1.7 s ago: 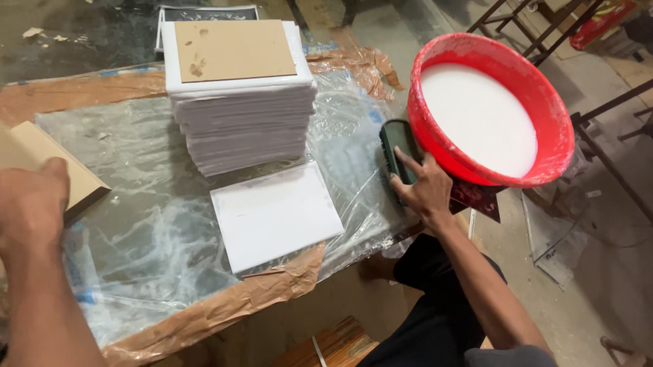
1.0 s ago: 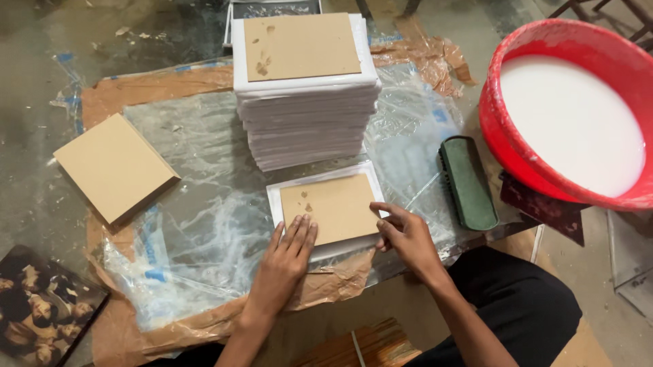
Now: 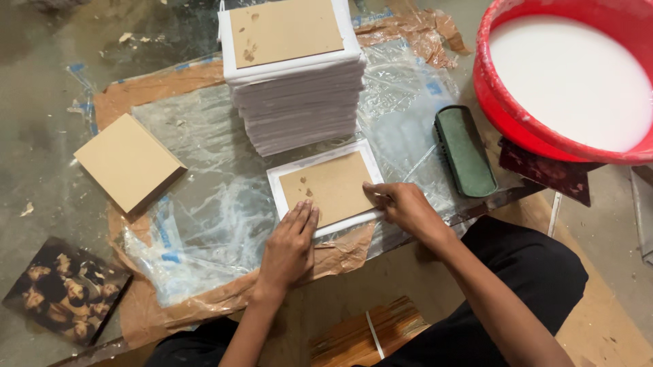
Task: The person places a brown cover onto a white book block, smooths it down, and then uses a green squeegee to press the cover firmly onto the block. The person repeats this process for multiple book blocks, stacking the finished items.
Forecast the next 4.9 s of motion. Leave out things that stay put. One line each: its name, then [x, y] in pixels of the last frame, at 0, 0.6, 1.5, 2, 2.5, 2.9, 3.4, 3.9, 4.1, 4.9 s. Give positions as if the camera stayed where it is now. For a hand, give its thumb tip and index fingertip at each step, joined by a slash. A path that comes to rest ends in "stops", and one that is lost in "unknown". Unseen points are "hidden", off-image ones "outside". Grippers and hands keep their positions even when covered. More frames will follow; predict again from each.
brown cardboard cover board: [329, 191] [323, 194] [319, 187] [308, 182] [298, 177] [322, 187] [324, 191] [292, 199] [291, 145] [282, 33]
white paper sheet: [328, 191] [328, 191] [320, 190] [306, 184] [294, 179] [324, 188] [327, 193] [291, 200] [290, 151] [284, 37]
left hand: [306, 236]/[313, 208] [285, 194]/[264, 175] [264, 173]/[259, 172] unknown
right hand: [385, 203]/[368, 184] [324, 216]/[317, 189] [321, 214]/[315, 186] unknown

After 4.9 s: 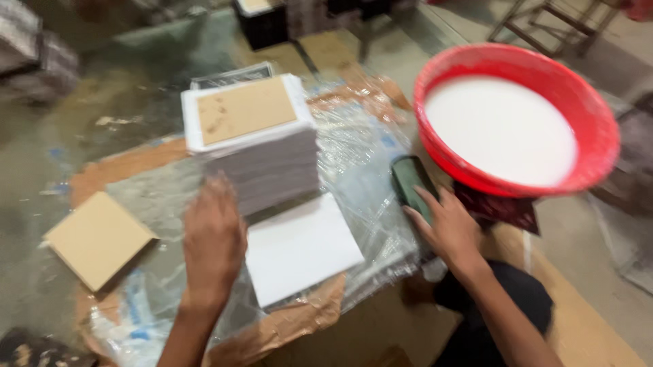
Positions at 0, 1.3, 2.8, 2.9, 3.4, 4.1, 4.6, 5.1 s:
green scrub brush: [416, 194] [377, 207] [394, 189] stops
brown cardboard cover board: [99, 241] [99, 241] [101, 229] [73, 216] [303, 246] [301, 250] [300, 244] [299, 252]
left hand: [236, 219]/[218, 179] [327, 280]/[319, 248] [136, 227]/[123, 242] [113, 232]/[110, 240] [269, 295]/[277, 265] [275, 303]/[286, 270] [272, 272]/[267, 253] [263, 256]/[241, 239]
right hand: [406, 211]/[418, 187] [357, 222]/[366, 186] [359, 253]/[351, 227] [354, 255]/[347, 230] [349, 235]/[345, 218] [341, 260]/[341, 238] [338, 251]/[336, 236] [305, 266]/[296, 246]

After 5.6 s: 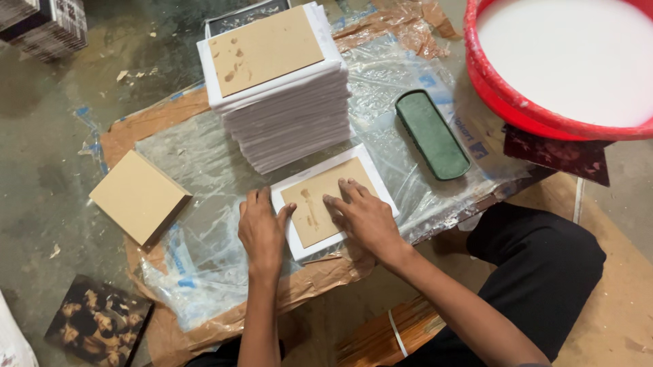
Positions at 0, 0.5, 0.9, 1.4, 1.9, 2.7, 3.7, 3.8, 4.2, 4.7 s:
left hand: [294, 207]/[269, 189] [294, 205]/[269, 187] [294, 204]/[269, 187] [294, 204]/[272, 190] [295, 204]/[272, 193] [295, 258]/[300, 244] [300, 259]/[300, 252] [299, 259]/[299, 254] [298, 253]/[300, 246] [295, 258]/[299, 245]

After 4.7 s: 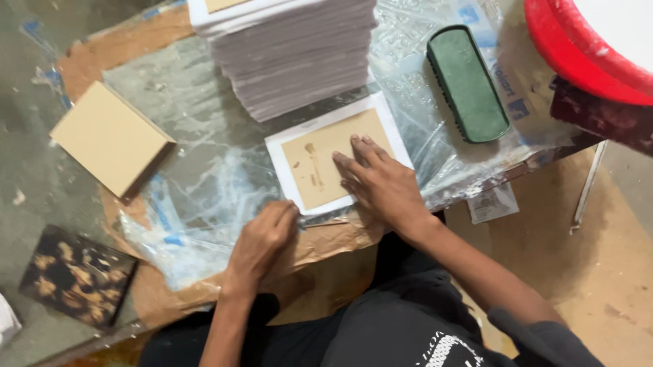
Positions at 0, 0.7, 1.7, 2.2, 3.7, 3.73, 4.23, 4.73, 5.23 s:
green scrub brush: [468, 85] [468, 85] [468, 85] [468, 85] [310, 157] [324, 155] [341, 148] [468, 84] [482, 85]
brown cardboard cover board: [338, 158] [343, 161] [282, 64] outside stops
brown cardboard cover board: [110, 139] [110, 139] [110, 139] [110, 139] [110, 139] [110, 139] [110, 139] [110, 139] [120, 116]
white paper sheet: [340, 156] [341, 161] [286, 68] outside stops
left hand: [289, 223]/[294, 210] [310, 193]/[280, 145] [237, 118]/[202, 76] outside [303, 205]/[285, 151] [301, 205]/[284, 151] [441, 212]/[455, 179] [245, 194]/[220, 171] [156, 122]/[129, 145]
right hand: [346, 182]/[338, 155] [349, 184]/[343, 158] [426, 183]/[418, 156] [485, 166]/[488, 133] [320, 192]/[315, 137] [321, 196]/[316, 140] [325, 186]/[336, 121] [445, 116]/[466, 75] [426, 183]/[423, 158]

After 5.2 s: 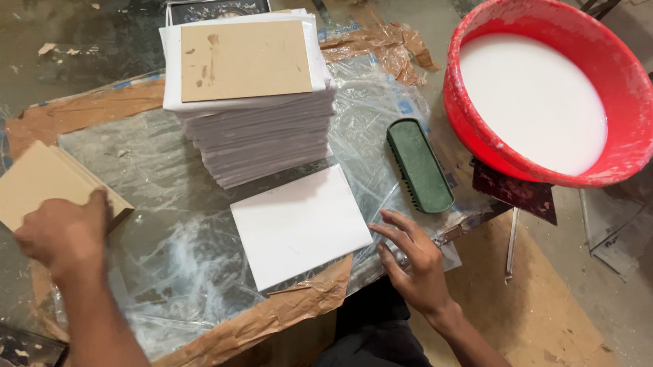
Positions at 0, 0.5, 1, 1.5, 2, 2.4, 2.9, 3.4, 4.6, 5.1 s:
green scrub brush: [419, 165] [419, 165] [419, 165] [419, 165] [419, 165] [419, 165] [419, 165] [419, 165] [558, 85] [543, 101]
brown cardboard cover board: [53, 192] [292, 214] [296, 223] [290, 227] [296, 225] [296, 226] [293, 225] [269, 215] [236, 60] [236, 60]
white paper sheet: [301, 226] [301, 226] [301, 226] [301, 226] [301, 226] [297, 226] [293, 226] [267, 221] [237, 64] [237, 64]
left hand: [97, 196]/[60, 223] [256, 268]/[266, 241] [274, 287]/[281, 246] [249, 231]/[224, 209] [251, 229]/[223, 210] [250, 229]/[233, 222] [241, 225]/[224, 214] [242, 243]/[194, 203] [264, 282]/[247, 230] [257, 284]/[243, 233]
right hand: [379, 248]/[374, 226] [372, 223]/[354, 207] [353, 238]/[340, 208] [305, 237]/[298, 212] [304, 250]/[294, 226] [301, 251]/[294, 227] [300, 248]/[295, 222] [345, 255]/[337, 231] [534, 109]/[572, 74] [526, 120]/[560, 84]

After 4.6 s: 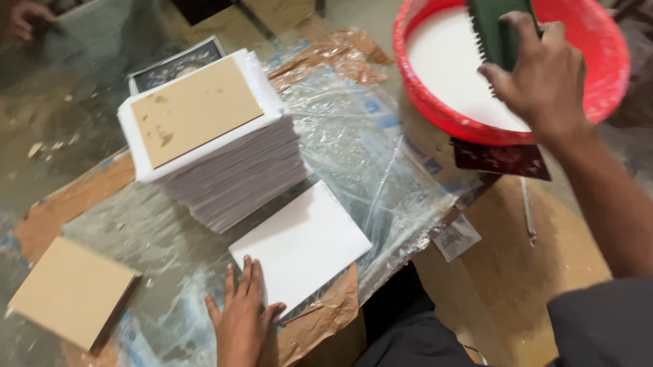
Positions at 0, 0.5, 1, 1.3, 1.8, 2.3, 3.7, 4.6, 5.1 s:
green scrub brush: [505, 43] [495, 63] [354, 164] [358, 173] [365, 160] [384, 149] [395, 155] [357, 196] [208, 314]
left hand: [282, 308]/[254, 263] [277, 311]/[252, 266] [281, 308]/[254, 261] [281, 307]/[255, 260] [281, 308]/[254, 261] [280, 307]/[253, 259] [280, 309]/[254, 263] [270, 297]/[257, 257] [407, 281]/[403, 252]
right hand: [490, 73]/[514, 30] [482, 86]/[504, 43] [355, 194]/[349, 162] [357, 197]/[348, 167] [372, 190]/[364, 163] [384, 173]/[379, 143] [394, 183]/[390, 154] [353, 227]/[347, 190] [230, 360]/[209, 308]

